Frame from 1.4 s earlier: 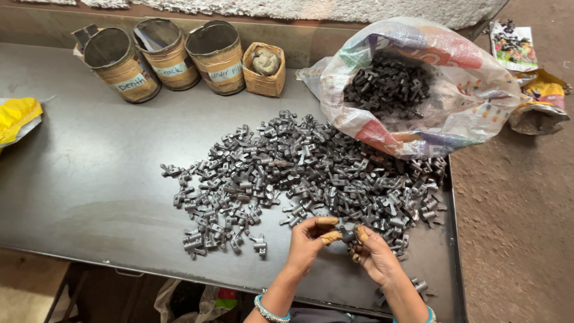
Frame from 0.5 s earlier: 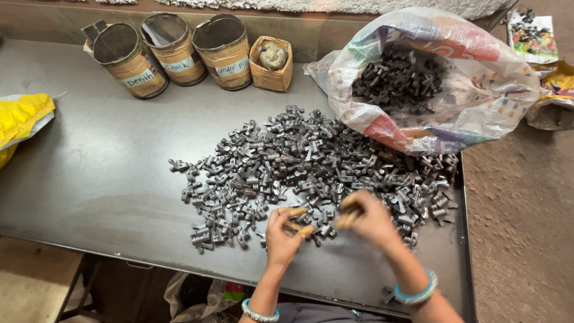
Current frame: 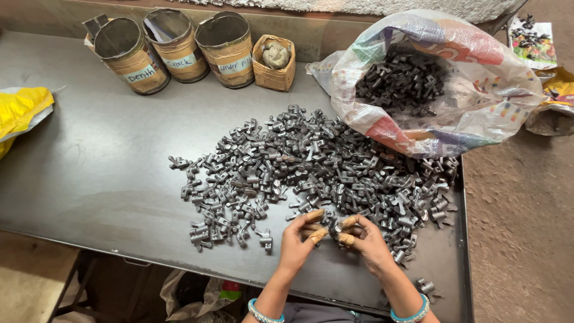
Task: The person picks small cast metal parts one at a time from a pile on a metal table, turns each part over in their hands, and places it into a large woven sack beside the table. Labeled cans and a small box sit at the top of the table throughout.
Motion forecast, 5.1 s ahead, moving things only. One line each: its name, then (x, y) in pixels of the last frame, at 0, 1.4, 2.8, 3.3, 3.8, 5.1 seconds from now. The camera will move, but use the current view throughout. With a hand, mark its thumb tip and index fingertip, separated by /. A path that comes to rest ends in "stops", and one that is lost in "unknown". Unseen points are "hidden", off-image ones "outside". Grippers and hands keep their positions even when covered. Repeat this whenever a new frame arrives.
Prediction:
small cast metal part: hidden hidden (336, 229) (341, 221) (352, 231) hidden
left hand: (321, 235)/(321, 214) (326, 243)/(319, 221) (306, 218)/(309, 206) (310, 211)/(328, 215) (305, 210)/(321, 211) (343, 224)/(344, 209)
right hand: (339, 235)/(341, 224) (354, 230)/(354, 218) (329, 239)/(333, 222) (351, 223)/(352, 214) (351, 215)/(351, 219) (359, 218)/(351, 215)

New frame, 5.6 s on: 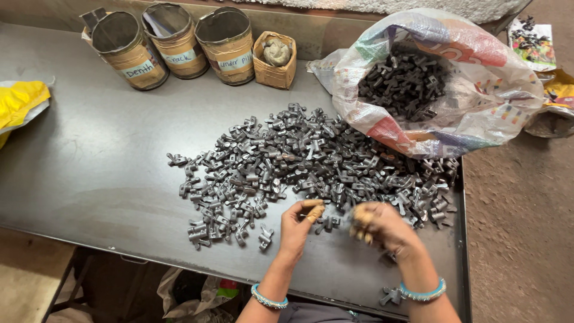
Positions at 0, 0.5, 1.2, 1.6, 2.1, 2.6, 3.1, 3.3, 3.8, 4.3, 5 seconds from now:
small cast metal part: (330, 223) (328, 227) (342, 229) (354, 223) hidden hidden hidden hidden hidden hidden hidden
left hand: (320, 213)/(321, 203) (314, 212)/(313, 199) (333, 224)/(332, 215) (328, 215)/(325, 207) (316, 203)/(314, 186) (318, 225)/(317, 213) (313, 223)/(316, 211) (315, 223)/(320, 209) (333, 228)/(333, 213) (332, 221)/(331, 215) (319, 225)/(307, 195)
right hand: (363, 208)/(357, 205) (329, 232)/(334, 215) (349, 221)/(339, 222) (356, 207)/(348, 210) (347, 206)/(336, 186) (343, 241)/(351, 218) (338, 250)/(343, 230) (337, 249)/(343, 230) (355, 223)/(351, 220) (348, 220)/(346, 226) (336, 215)/(334, 201)

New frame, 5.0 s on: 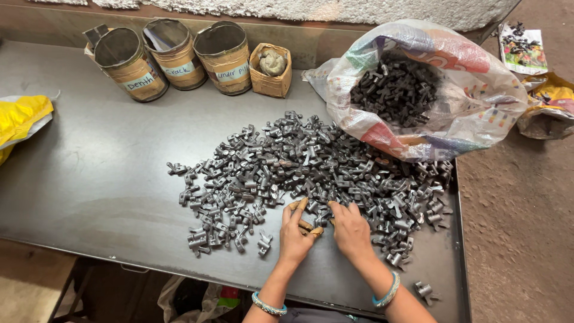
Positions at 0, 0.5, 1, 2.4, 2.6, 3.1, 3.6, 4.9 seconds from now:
small cast metal part: (321, 215) (349, 226) (345, 227) hidden hidden hidden hidden hidden
left hand: (318, 231)/(306, 200) (331, 238)/(332, 216) (330, 225)/(326, 219) (328, 224)/(331, 215) (332, 222)/(332, 219) (320, 217)/(322, 216) (301, 211)/(300, 200) (312, 209)/(307, 188)
right hand: (335, 220)/(332, 206) (365, 226)/(366, 214) (358, 224)/(355, 225) (355, 226)/(356, 214) (353, 226)/(351, 216) (348, 220)/(351, 214) (321, 223)/(317, 212) (353, 186)/(358, 174)

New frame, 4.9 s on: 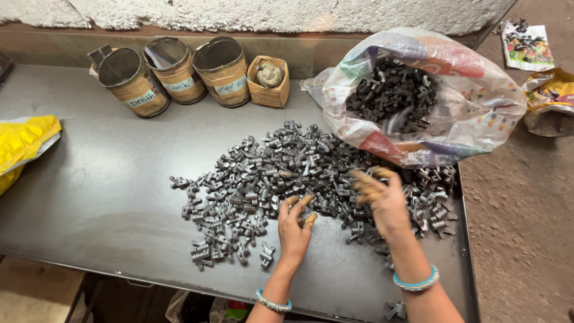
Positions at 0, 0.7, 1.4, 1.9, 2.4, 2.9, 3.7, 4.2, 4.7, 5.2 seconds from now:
left hand: (315, 218)/(310, 196) (315, 240)/(316, 211) (322, 232)/(322, 217) (343, 236)/(342, 226) (333, 236)/(332, 231) (325, 234)/(321, 215) (319, 221)/(339, 228) (304, 223)/(307, 203) (301, 230)/(314, 203) (320, 247)/(328, 223)
right hand: (356, 193)/(360, 182) (348, 253)/(348, 238) (349, 248)/(356, 235) (364, 233)/(356, 230) (354, 240)/(357, 244) (350, 236)/(347, 219) (360, 232)/(358, 228) (357, 200)/(363, 187) (337, 236)/(343, 222) (360, 231)/(354, 225)

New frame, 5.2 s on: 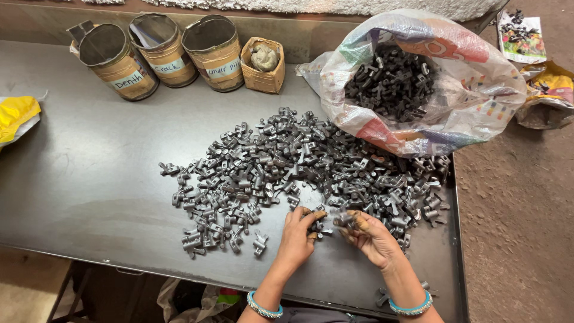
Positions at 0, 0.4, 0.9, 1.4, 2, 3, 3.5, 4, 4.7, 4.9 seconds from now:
small cast metal part: (319, 229) (319, 226) (321, 222) (331, 224) hidden hidden hidden hidden hidden hidden
small cast metal part: hidden hidden hidden hidden (310, 229) (342, 228) hidden hidden hidden hidden
small cast metal part: hidden hidden hidden hidden hidden hidden (322, 216) (333, 224) (340, 225) (341, 224)
left hand: (313, 235)/(321, 212) (300, 228)/(301, 205) (309, 228)/(311, 206) (324, 228)/(321, 218) (296, 208)/(294, 183) (331, 227)/(329, 218) (306, 218)/(303, 209) (322, 224)/(321, 206) (328, 218)/(327, 214) (327, 217)/(326, 215)
right hand: (353, 219)/(347, 213) (347, 209)/(344, 186) (328, 231)/(330, 214) (340, 223)/(333, 221) (326, 239)/(308, 222) (352, 222)/(343, 223) (332, 216)/(339, 197) (341, 225)/(341, 217) (355, 221)/(345, 220) (353, 221)/(343, 225)

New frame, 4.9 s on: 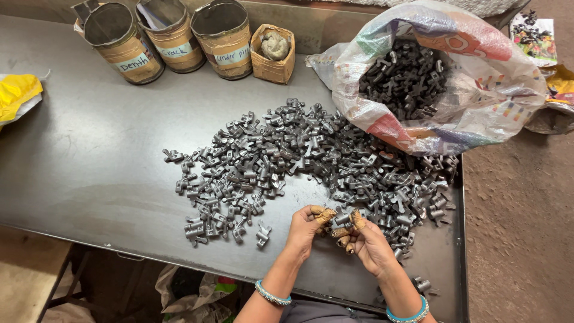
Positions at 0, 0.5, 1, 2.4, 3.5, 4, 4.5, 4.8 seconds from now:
left hand: (330, 211)/(328, 210) (307, 200)/(315, 204) (306, 203)/(306, 199) (237, 254)/(218, 213) (345, 230)/(343, 211) (332, 228)/(330, 214) (316, 247)/(307, 221) (316, 252)/(308, 228)
right hand: (355, 216)/(345, 220) (352, 210)/(350, 215) (324, 223)/(335, 209) (317, 174)/(311, 165) (365, 225)/(358, 221) (365, 208)/(368, 202) (341, 248)/(343, 228) (342, 250)/(349, 230)

